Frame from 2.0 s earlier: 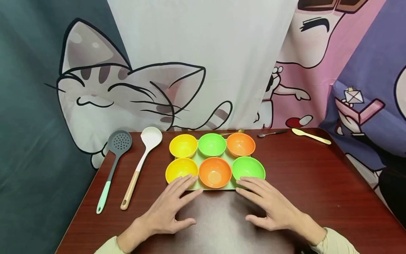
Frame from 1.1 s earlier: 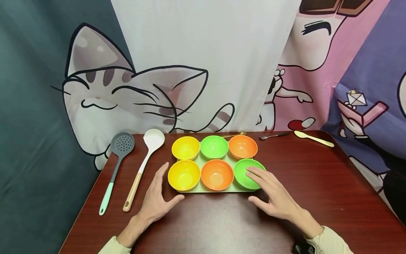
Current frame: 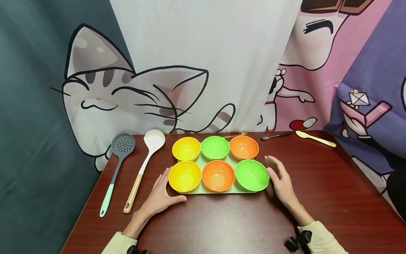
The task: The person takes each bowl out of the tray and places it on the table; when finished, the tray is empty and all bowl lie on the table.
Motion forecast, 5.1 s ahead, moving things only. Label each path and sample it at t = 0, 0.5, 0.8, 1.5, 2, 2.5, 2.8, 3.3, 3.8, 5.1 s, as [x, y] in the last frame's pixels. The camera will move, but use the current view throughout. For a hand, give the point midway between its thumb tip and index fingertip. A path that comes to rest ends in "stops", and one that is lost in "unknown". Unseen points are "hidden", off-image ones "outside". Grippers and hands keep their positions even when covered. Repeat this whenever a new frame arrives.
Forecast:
green plastic bowl: [252, 175] [252, 175] [252, 175] [251, 176] [253, 177] [258, 172] [264, 168] [287, 159] [317, 154] [344, 155]
right hand: [269, 163] [267, 163] [263, 165] [262, 167] [265, 168] [271, 164] [277, 161] [302, 156] [335, 157] [362, 164]

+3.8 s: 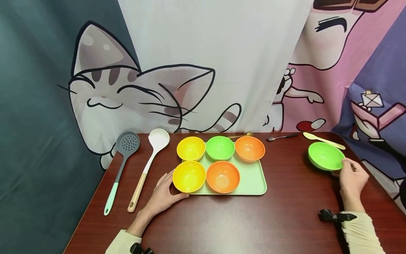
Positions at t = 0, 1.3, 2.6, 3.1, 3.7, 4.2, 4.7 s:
green plastic bowl: [326, 157] [355, 158] stops
right hand: [345, 159] [374, 168] unknown

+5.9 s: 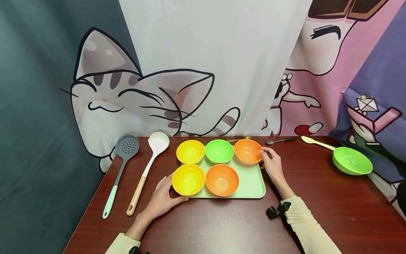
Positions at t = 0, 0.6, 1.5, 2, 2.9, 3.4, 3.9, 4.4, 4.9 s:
orange plastic bowl: [249, 152] [248, 154] [256, 152] [262, 151] [289, 150] [302, 154] [310, 157] [315, 159] [320, 159]
right hand: [261, 150] [260, 151] [268, 151] [275, 149] [304, 150] [318, 154] [327, 159] [333, 161] [336, 165]

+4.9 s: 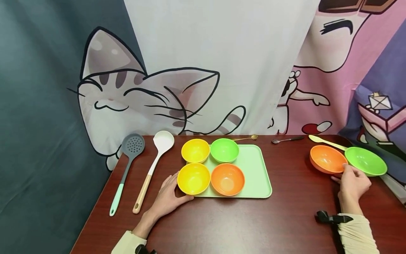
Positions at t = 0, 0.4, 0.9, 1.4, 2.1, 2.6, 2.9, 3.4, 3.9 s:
right hand: [345, 166] [348, 165] [351, 169] [343, 173] [315, 170] [292, 168] [280, 169] [267, 171] [250, 174]

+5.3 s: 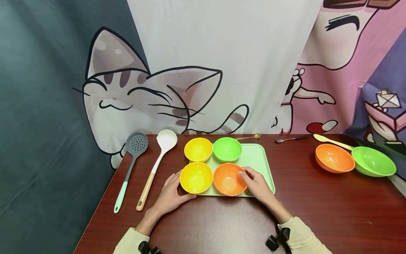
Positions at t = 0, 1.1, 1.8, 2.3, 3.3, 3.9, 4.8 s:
orange plastic bowl: [230, 179] [239, 179] [263, 163] [275, 160] [295, 159] [301, 159] [302, 160]
right hand: [238, 173] [247, 169] [275, 157] [288, 157] [310, 163] [318, 165] [323, 174]

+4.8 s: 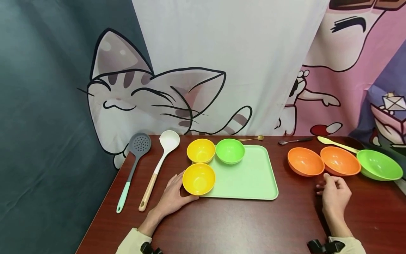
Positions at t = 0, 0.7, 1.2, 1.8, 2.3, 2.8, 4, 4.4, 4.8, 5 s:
right hand: [327, 177] [311, 179] [285, 182] [262, 181] [242, 178] [227, 174] [209, 174] [209, 174] [212, 174] [213, 174]

